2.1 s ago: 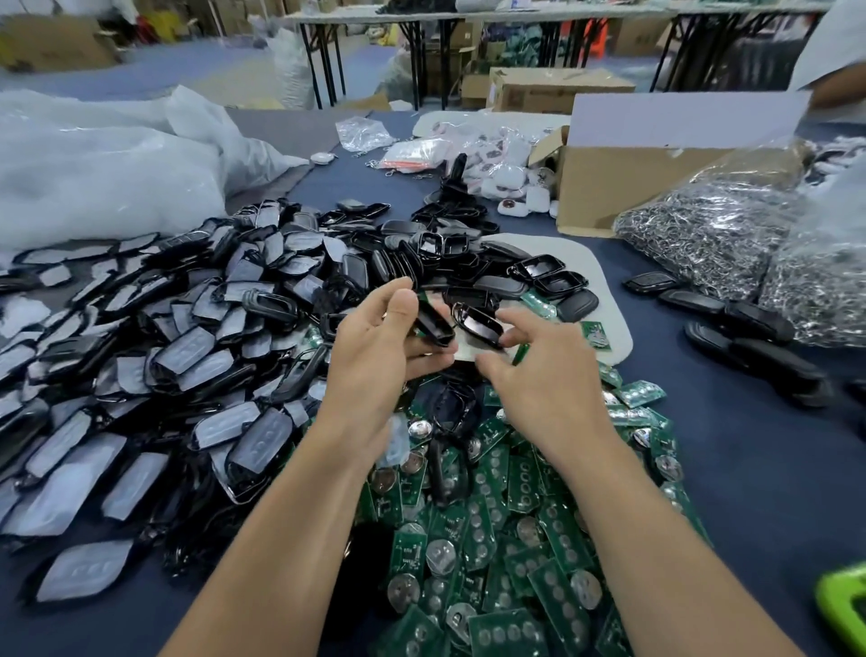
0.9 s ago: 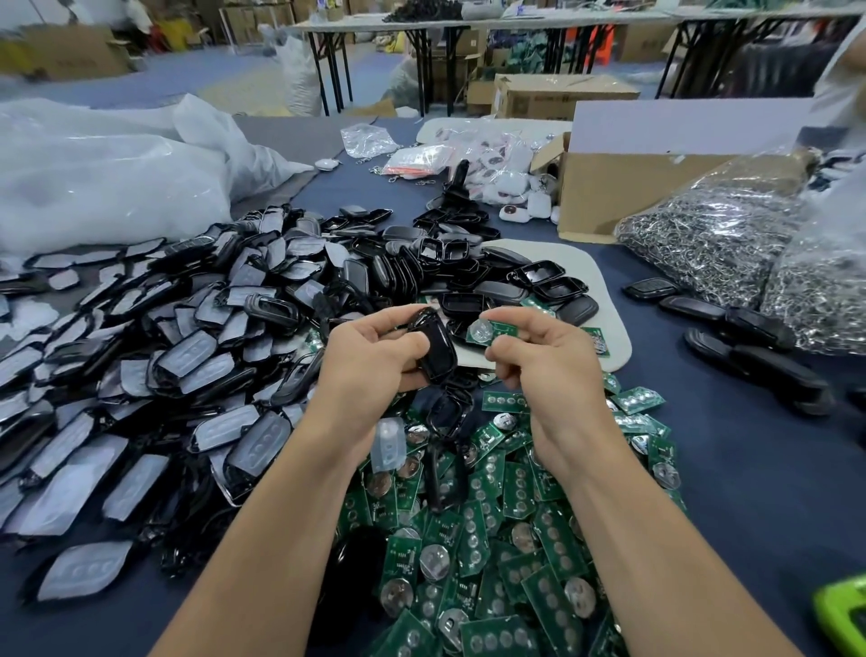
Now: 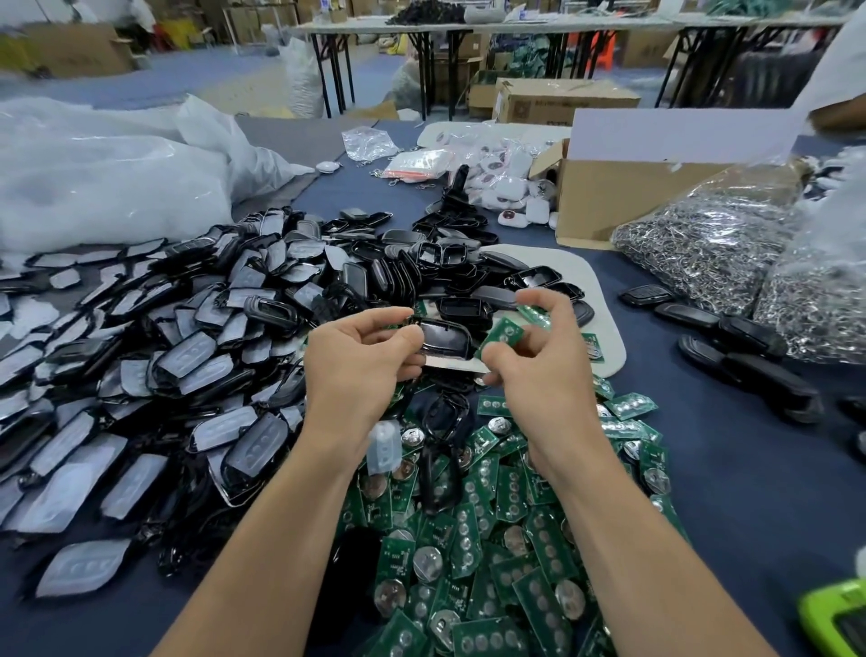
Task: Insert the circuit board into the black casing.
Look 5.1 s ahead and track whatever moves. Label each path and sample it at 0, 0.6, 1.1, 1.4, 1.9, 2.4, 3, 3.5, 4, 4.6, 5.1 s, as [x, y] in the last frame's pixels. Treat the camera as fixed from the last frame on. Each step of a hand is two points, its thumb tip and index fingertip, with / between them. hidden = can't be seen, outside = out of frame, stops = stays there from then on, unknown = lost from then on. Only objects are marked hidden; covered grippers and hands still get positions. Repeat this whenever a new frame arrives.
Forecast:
black casing half: [441, 339] [435, 340] [449, 345] [450, 349] [457, 349] [212, 273] [158, 312] [329, 304] [409, 325] [384, 302] [443, 325]
green circuit board: [502, 339] [463, 343] [459, 347] [454, 352] [455, 351] [211, 269] [151, 310] [326, 299] [410, 320] [385, 299] [442, 324]
black cover with button pad: hidden hidden hidden hidden hidden hidden hidden [377, 348] [456, 341] [426, 320] [471, 316]
left hand: [417, 330]/[411, 315] [419, 335]/[419, 326] [438, 345]/[436, 333] [451, 352]/[446, 331] [453, 358]/[478, 332] [234, 287]/[220, 286] [175, 323]/[169, 316] [324, 313]/[329, 308] [412, 336]/[418, 336] [400, 322]/[396, 307] [445, 341]/[454, 314]
right hand: [485, 347]/[502, 304] [464, 347]/[474, 334] [474, 338]/[481, 336] [464, 343]/[475, 340] [461, 350]/[459, 346] [392, 366]/[365, 366] [267, 357]/[263, 354] [413, 340]/[392, 329] [484, 345]/[478, 335] [474, 336]/[460, 343] [457, 330]/[440, 330]

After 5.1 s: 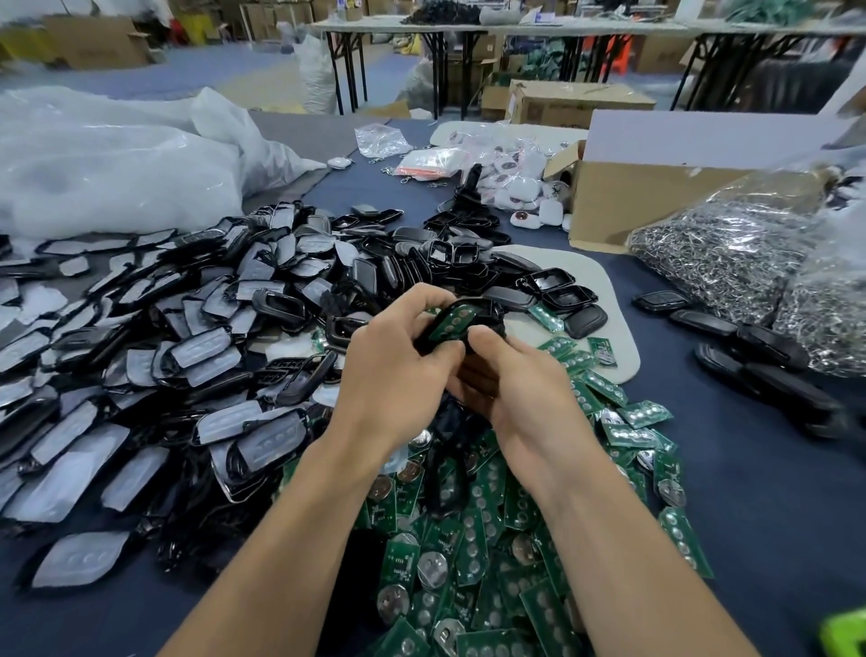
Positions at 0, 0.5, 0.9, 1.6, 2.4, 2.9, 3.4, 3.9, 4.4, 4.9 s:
black casing half: [456, 325] [421, 312] [431, 323] [425, 332] [447, 331] [452, 337] [450, 335] [461, 351] [456, 352] [447, 336]
green circuit board: [455, 324] [423, 312] [432, 323] [426, 332] hidden hidden hidden hidden hidden hidden
black cover with button pad: [484, 317] [483, 331] [476, 330] [463, 334] [459, 331] [460, 336] [458, 335] [462, 347] [457, 348] [451, 334]
left hand: [457, 342]/[468, 314] [414, 311]/[440, 308] [425, 316]/[445, 295] [428, 343]/[445, 308] [440, 336]/[450, 284] [456, 356]/[460, 305] [454, 359]/[453, 309] [438, 324]/[448, 319] [449, 333]/[459, 323] [445, 297]/[474, 322]
right hand: [470, 331]/[452, 330] [477, 341]/[466, 316] [468, 343]/[457, 317] [457, 351]/[446, 321] [460, 359]/[437, 319] [462, 362]/[444, 315] [451, 366]/[448, 318] [462, 366]/[446, 313] [461, 343]/[453, 326] [440, 349]/[438, 334]

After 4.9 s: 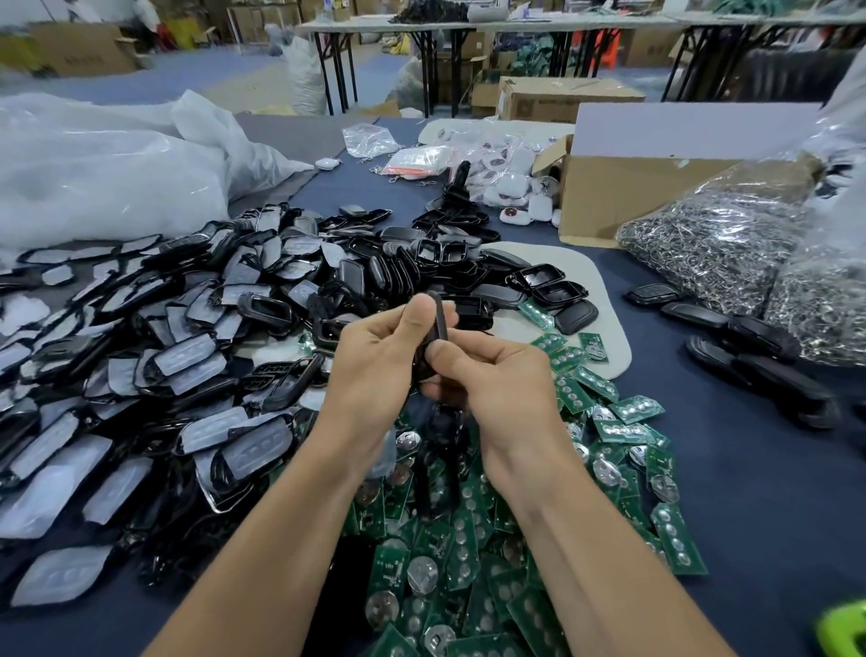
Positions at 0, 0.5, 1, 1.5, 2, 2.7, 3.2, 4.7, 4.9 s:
black casing half: [433, 336] [427, 335] [637, 280] [723, 312] stops
black cover with button pad: [437, 333] [428, 332] [637, 275] [723, 308] stops
black casing half: hidden hidden [472, 341] [461, 352] [427, 312] [358, 297] [345, 295] [450, 336] [451, 335]
left hand: [429, 296]/[460, 321] [405, 292]/[452, 320] [369, 278]/[419, 288] [329, 294]/[345, 276] [433, 335]/[438, 282] [363, 310]/[368, 283] [354, 304]/[358, 268] [435, 359]/[453, 314] [434, 354]/[453, 317]
right hand: [427, 349]/[424, 334] [416, 361]/[412, 360] [548, 297]/[534, 274] [477, 355]/[454, 349] [485, 308]/[452, 318] [424, 346]/[429, 374] [393, 356]/[401, 340] [475, 349]/[471, 332] [473, 337]/[476, 331]

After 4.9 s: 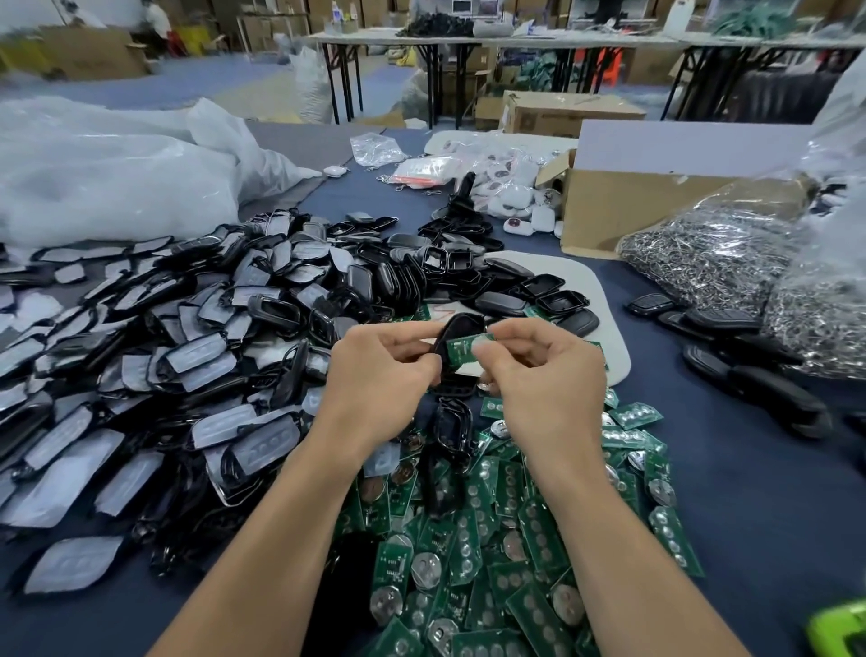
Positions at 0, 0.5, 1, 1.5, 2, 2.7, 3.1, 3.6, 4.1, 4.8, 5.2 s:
black casing half: [457, 339] [449, 340] [462, 339] [461, 343] [465, 344] [294, 280] [120, 259] [189, 269] [232, 283] [410, 390] [399, 343]
green circuit board: [467, 350] [494, 325] [463, 355] [464, 358] [465, 350] [296, 276] [121, 256] [194, 266] [236, 280] [414, 386] [400, 342]
black cover with button pad: hidden hidden hidden hidden hidden hidden hidden hidden [361, 350] [470, 349] [457, 333]
left hand: [440, 357]/[460, 322] [431, 362]/[439, 317] [437, 365]/[460, 326] [442, 371]/[464, 334] [454, 369]/[467, 341] [315, 293]/[291, 259] [161, 278]/[130, 248] [206, 278]/[186, 249] [260, 294]/[227, 259] [434, 365]/[463, 353] [447, 344]/[444, 334]
right hand: [479, 342]/[482, 335] [494, 342]/[510, 333] [476, 352]/[483, 349] [474, 348]/[480, 348] [467, 342]/[491, 338] [421, 369]/[397, 355] [250, 350]/[208, 346] [275, 382]/[279, 374] [374, 355]/[350, 340] [474, 373]/[482, 354] [492, 363]/[487, 366]

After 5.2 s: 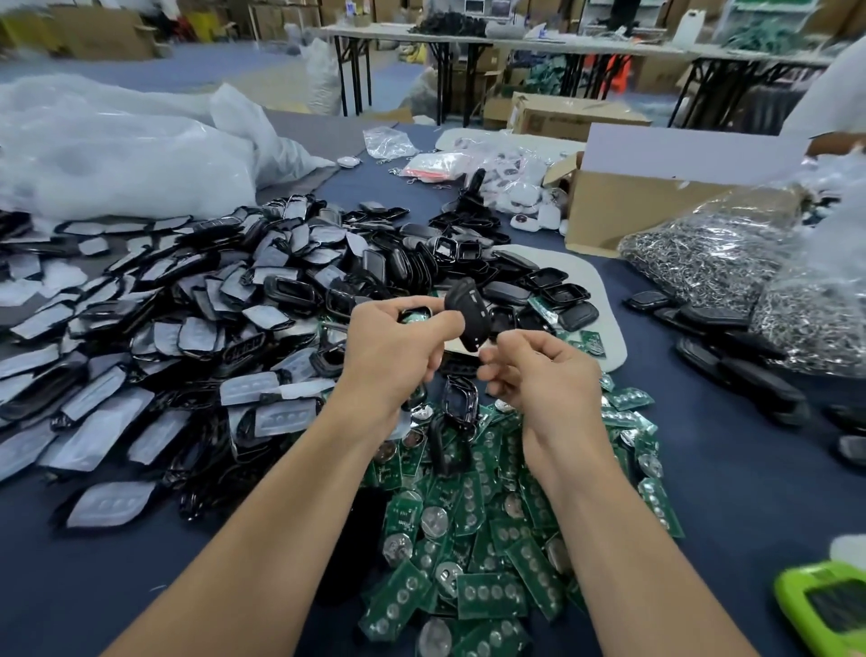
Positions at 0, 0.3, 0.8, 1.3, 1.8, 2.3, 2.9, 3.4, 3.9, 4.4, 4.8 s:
black casing half: [415, 317] [433, 337] [421, 333] [421, 326] [412, 313] [430, 331] [452, 335] [467, 338] [485, 346] [477, 346] [478, 342]
green circuit board: [415, 318] [429, 339] [422, 334] [422, 328] [412, 313] [428, 327] hidden hidden hidden hidden hidden
black cover with button pad: [468, 313] [485, 326] [480, 357] [471, 345] [464, 337] [476, 326] [466, 336] [472, 336] [487, 342] [477, 342] [480, 339]
left hand: [459, 322]/[457, 312] [473, 337]/[487, 310] [470, 325]/[467, 305] [466, 331]/[465, 302] [460, 316]/[465, 297] [433, 336]/[454, 301] [451, 360]/[475, 312] [458, 362]/[485, 313] [465, 326]/[471, 313] [459, 329]/[472, 313] [473, 339]/[483, 320]
right hand: [498, 343]/[494, 345] [499, 317]/[467, 337] [479, 352]/[456, 344] [475, 364]/[457, 356] [468, 352]/[437, 332] [468, 346]/[462, 319] [464, 363]/[463, 331] [467, 360]/[464, 315] [477, 359]/[487, 289] [478, 358]/[474, 320] [490, 350]/[485, 328]

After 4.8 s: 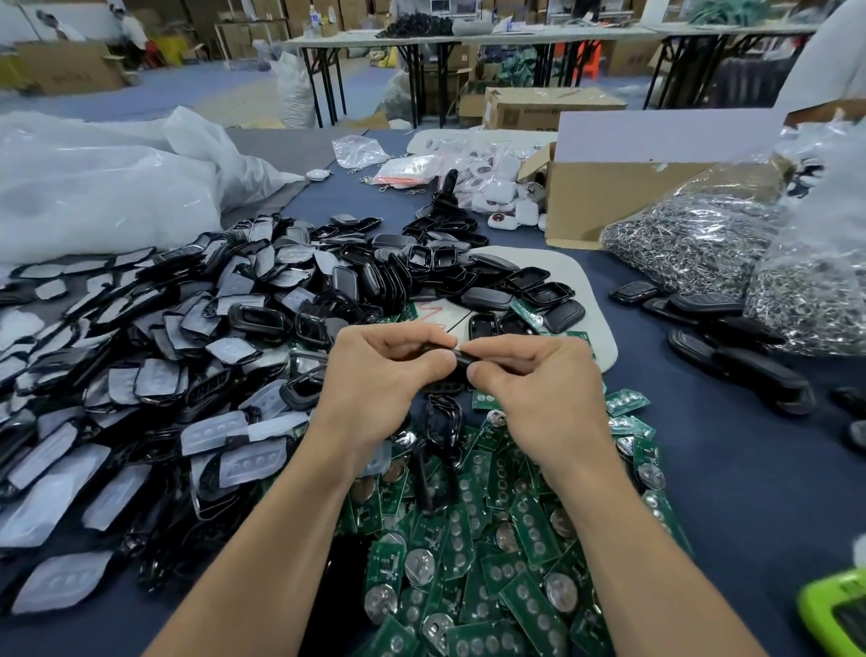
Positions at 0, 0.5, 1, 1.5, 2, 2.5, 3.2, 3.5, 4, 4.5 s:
black casing half: [457, 358] [453, 340] [441, 352] [768, 363] stops
black cover with button pad: [459, 355] [452, 337] [439, 350] [768, 358] stops
black casing half: [483, 326] [483, 326] [483, 326] [483, 326] [461, 353] [406, 306] [425, 331] [423, 330] [421, 345] [429, 351]
green circuit board: hidden hidden hidden hidden hidden hidden [493, 379] [488, 365] [470, 358] [481, 348]
left hand: [450, 356]/[457, 336] [457, 330]/[461, 311] [426, 311]/[469, 342] [403, 315]/[422, 310] [455, 371]/[465, 309] [425, 303]/[393, 276] [440, 347]/[420, 309] [430, 343]/[421, 325] [410, 340]/[419, 334] [421, 350]/[424, 330]
right hand: [469, 367]/[461, 344] [458, 358]/[447, 332] [436, 370]/[427, 354] [519, 337]/[515, 294] [488, 335]/[475, 325] [515, 397]/[481, 376] [500, 386]/[482, 379] [503, 360]/[478, 358] [468, 361]/[469, 358] [484, 349]/[477, 347]

